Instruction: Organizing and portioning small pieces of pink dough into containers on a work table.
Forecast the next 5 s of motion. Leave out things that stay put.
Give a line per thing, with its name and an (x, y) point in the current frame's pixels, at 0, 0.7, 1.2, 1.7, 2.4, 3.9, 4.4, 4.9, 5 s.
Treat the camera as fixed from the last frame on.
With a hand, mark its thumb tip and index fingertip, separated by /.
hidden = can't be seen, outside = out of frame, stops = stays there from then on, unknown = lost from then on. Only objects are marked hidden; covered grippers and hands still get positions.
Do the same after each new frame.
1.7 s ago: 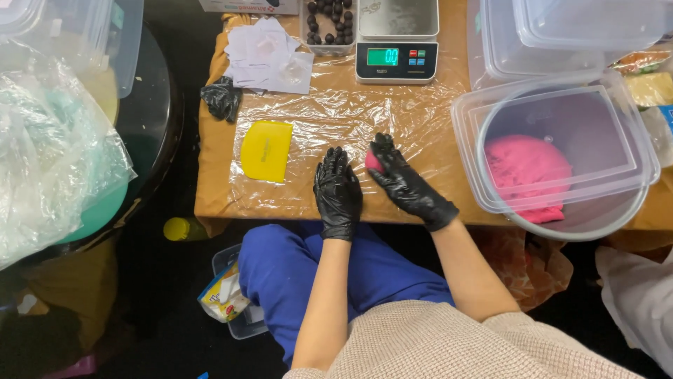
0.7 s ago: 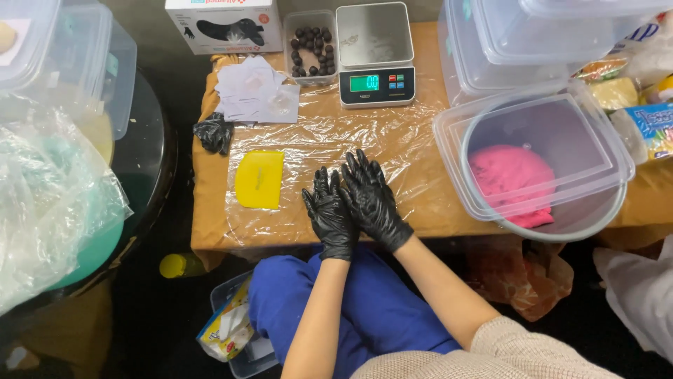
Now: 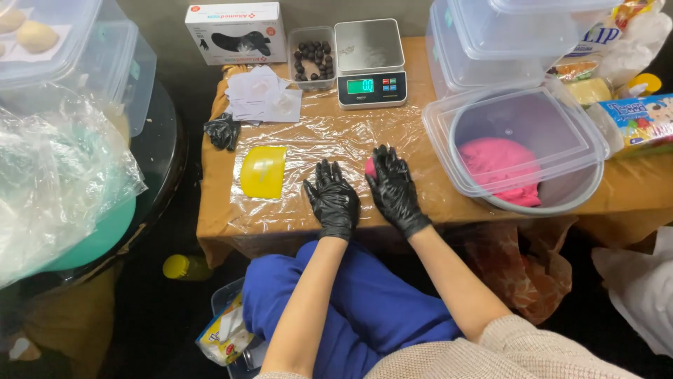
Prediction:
pink dough portion: (371, 167) (375, 154) (377, 145) (371, 169) hidden hidden hidden (360, 180) hidden
left hand: (343, 183)/(336, 163) (340, 178)/(335, 166) (323, 171)/(321, 164) (311, 170)/(309, 158) (329, 173)/(323, 164) (330, 171)/(325, 163) (340, 166)/(335, 157) (346, 168)/(341, 156) (361, 164)/(353, 148)
right hand: (363, 173)/(372, 150) (350, 142)/(376, 123) (355, 149)/(382, 128) (363, 177)/(363, 155) (337, 149)/(354, 130) (339, 182)/(350, 153) (333, 142)/(360, 118) (353, 196)/(363, 158) (359, 164)/(358, 131)

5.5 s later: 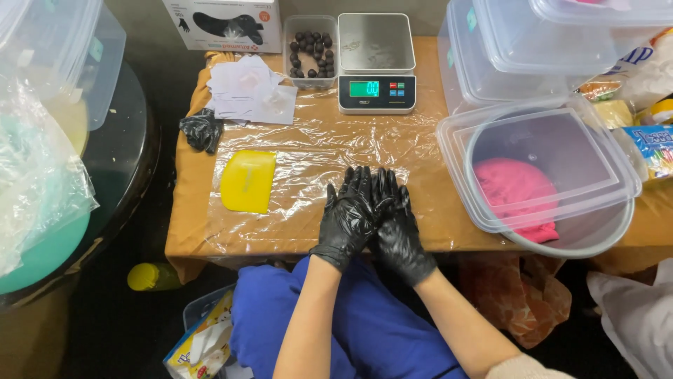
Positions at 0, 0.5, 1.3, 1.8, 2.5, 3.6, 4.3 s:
pink dough portion: hidden hidden (369, 205) (374, 201) (380, 197) hidden (388, 169)
left hand: (388, 203)/(369, 173) (394, 212)/(379, 178) (411, 232)/(401, 195) (407, 231)/(395, 194) (410, 233)/(389, 193) (370, 193)/(346, 159) (352, 202)/(343, 169)
right hand: (360, 168)/(363, 141) (362, 171)/(362, 140) (397, 221)/(388, 193) (389, 228)/(382, 197) (373, 230)/(370, 196) (353, 180)/(348, 147) (374, 166)/(364, 145)

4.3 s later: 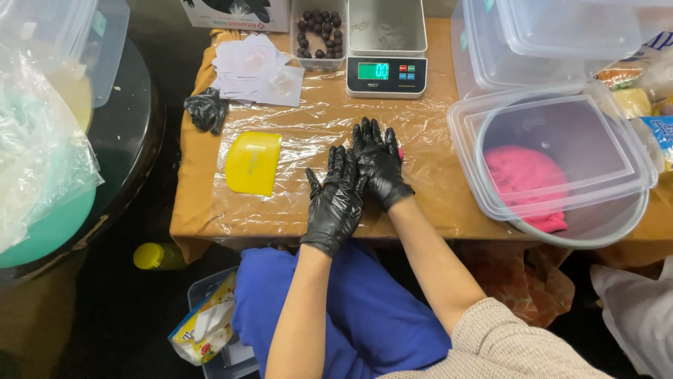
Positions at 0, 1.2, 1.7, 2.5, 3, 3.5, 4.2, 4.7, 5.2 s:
pink dough portion: (399, 154) (366, 190) (380, 181) (354, 198) (367, 214) (413, 191) (410, 185) (394, 190) (375, 205)
left hand: (363, 185)/(354, 152) (330, 166)/(306, 141) (354, 178)/(338, 153) (347, 188)/(338, 164) (343, 190)/(333, 166) (340, 203)/(345, 179) (346, 194)/(341, 166) (361, 189)/(349, 159) (381, 198)/(364, 171)
right hand: (385, 151)/(375, 129) (347, 237)/(357, 189) (356, 215)/(353, 174) (362, 218)/(387, 170) (347, 203)/(372, 155) (339, 186)/(349, 148) (338, 202)/(340, 166) (358, 212)/(357, 180) (375, 196)/(381, 157)

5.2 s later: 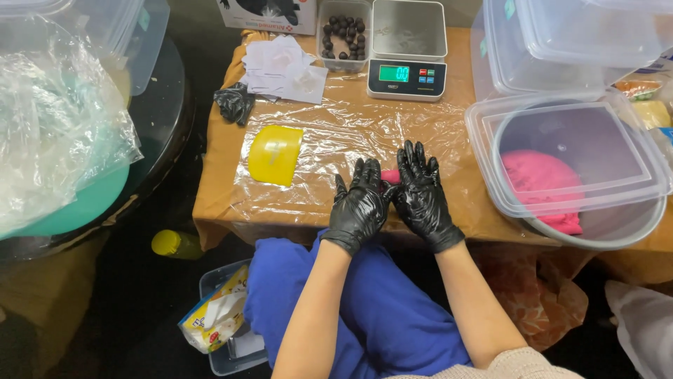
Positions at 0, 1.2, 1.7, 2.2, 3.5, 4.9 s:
yellow dough scraper: (276, 155) (276, 155) (271, 152) (293, 142) (359, 164) (391, 180)
left hand: (393, 190)/(377, 165) (347, 173)/(316, 158) (314, 187)/(292, 173) (294, 148)/(256, 141) (327, 156)/(330, 149) (334, 160)/(335, 153)
right hand: (386, 190)/(394, 152) (347, 154)/(357, 124) (277, 153)/(283, 121) (290, 131)/(295, 119) (366, 168)/(375, 149) (398, 191)/(396, 195)

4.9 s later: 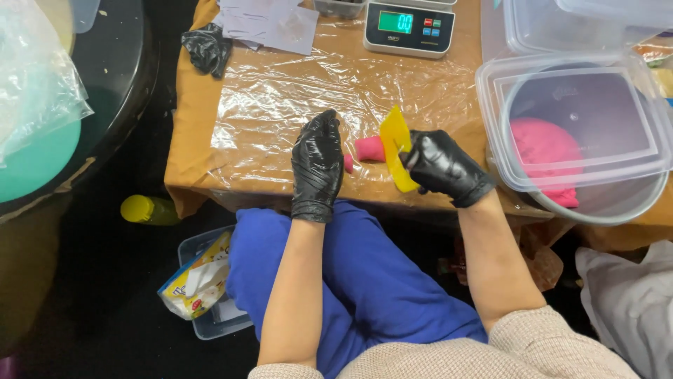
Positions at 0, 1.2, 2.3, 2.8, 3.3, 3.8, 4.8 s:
yellow dough scraper: (397, 147) (403, 142) (417, 163) (410, 116) (417, 158) (396, 87) (287, 97)
left hand: (331, 122)/(331, 113) (328, 122)/(330, 112) (331, 122)/(332, 112) (335, 122)/(333, 111) (333, 120)/(333, 111) (328, 121)/(329, 112) (266, 105)/(249, 94)
right hand: (402, 159)/(398, 164) (400, 149)/(400, 153) (424, 155)/(433, 160) (410, 110)/(418, 113) (425, 159)/(426, 159) (397, 101)/(401, 101) (291, 100)/(294, 93)

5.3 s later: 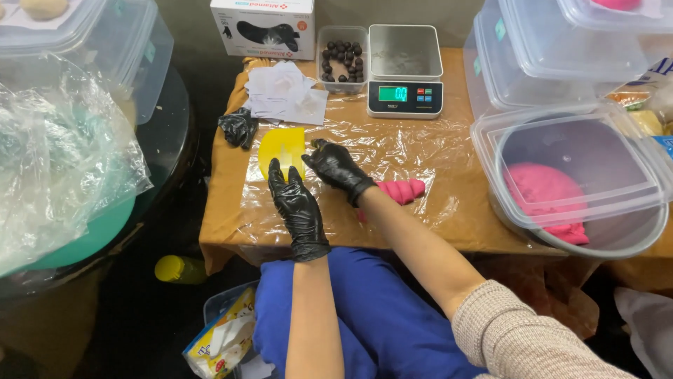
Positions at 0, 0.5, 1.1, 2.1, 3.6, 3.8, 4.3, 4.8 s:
pink dough portion: (397, 191) (403, 187) (407, 186) (387, 184) (410, 180) (391, 189) (392, 193) (404, 184)
pink dough end piece: (362, 216) (362, 216) (362, 216) (362, 216) (328, 189) (327, 186) stops
left hand: (292, 171)/(275, 161) (372, 185)/(363, 172) (386, 199)/(373, 181) (327, 183)/(316, 165) (327, 192)/(323, 183) (326, 191)/(321, 184) (322, 186)/(319, 184) (326, 182)/(322, 180)
right hand: (306, 156)/(314, 144) (414, 179)/(416, 164) (391, 211)/(399, 170) (375, 185)/(381, 174) (368, 200)/(364, 195) (389, 181)/(387, 181) (378, 192)/(386, 181) (409, 55)/(418, 50)

